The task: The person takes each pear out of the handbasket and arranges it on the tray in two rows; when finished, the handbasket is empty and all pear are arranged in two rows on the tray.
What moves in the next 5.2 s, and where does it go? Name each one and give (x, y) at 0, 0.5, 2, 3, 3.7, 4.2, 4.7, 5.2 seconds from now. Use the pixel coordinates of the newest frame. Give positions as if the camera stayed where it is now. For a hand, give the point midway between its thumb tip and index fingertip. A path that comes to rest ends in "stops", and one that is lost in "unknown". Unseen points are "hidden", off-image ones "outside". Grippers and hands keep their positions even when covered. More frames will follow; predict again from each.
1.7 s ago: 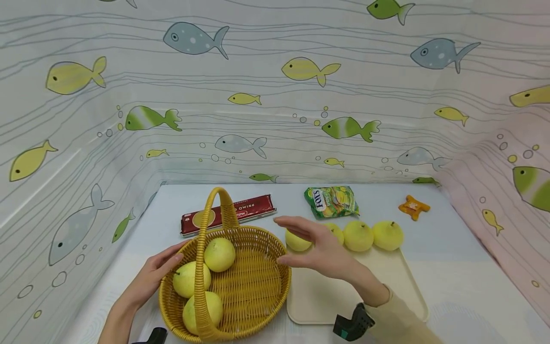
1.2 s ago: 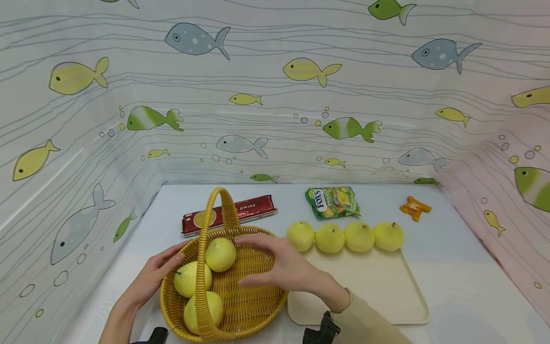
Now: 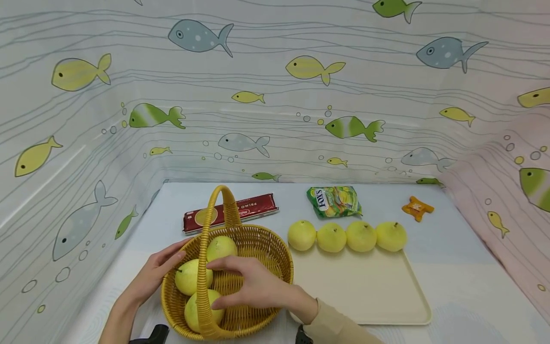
yellow-green pear: (205, 311) (204, 311) (208, 311) (216, 309) (224, 288) (232, 276) (243, 264) (256, 253)
right hand: (203, 287) (202, 299) (203, 309) (205, 312) (215, 290) (224, 278) (235, 266) (250, 250)

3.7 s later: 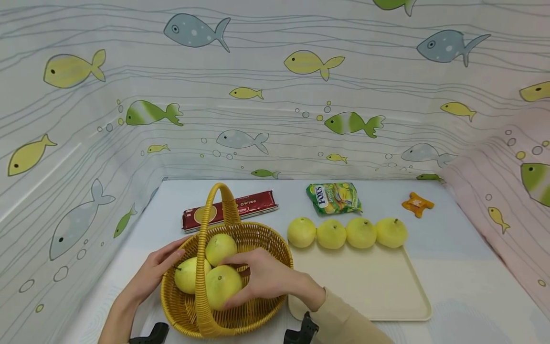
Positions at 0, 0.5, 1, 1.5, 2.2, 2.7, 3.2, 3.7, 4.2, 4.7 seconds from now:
yellow-green pear: (223, 287) (231, 275) (242, 263) (255, 251) (272, 242) (279, 239) (297, 243) (312, 248) (310, 254) (310, 260)
right hand: (214, 289) (223, 277) (234, 264) (249, 249) (266, 241) (273, 237) (293, 241) (308, 247) (306, 254) (304, 260)

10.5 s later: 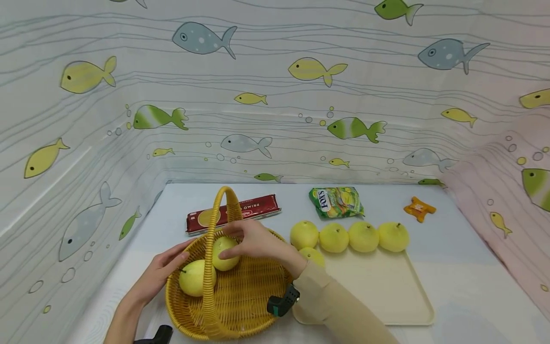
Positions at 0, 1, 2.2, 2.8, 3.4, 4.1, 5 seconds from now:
yellow-green pear: (225, 253) (227, 260) (227, 264) (231, 257) (240, 256) (278, 248) (323, 239)
right hand: (214, 244) (217, 254) (216, 262) (220, 256) (231, 253) (271, 245) (321, 234)

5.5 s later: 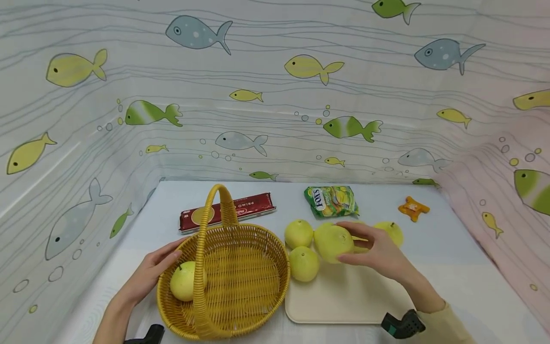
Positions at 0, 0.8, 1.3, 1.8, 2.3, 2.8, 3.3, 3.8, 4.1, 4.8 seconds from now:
yellow-green pear: (335, 244) (339, 258) (338, 265) (337, 272) (336, 273) (337, 272) (335, 269) stops
right hand: (334, 241) (336, 255) (334, 261) (331, 269) (331, 269) (333, 268) (332, 265) stops

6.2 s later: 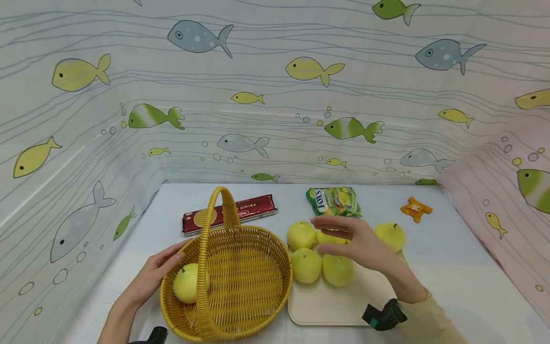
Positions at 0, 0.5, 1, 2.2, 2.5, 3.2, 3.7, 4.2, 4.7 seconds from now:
right hand: (312, 235) (273, 241) (236, 256) (193, 266) (187, 268) (185, 277) (185, 279) (188, 283) (190, 288)

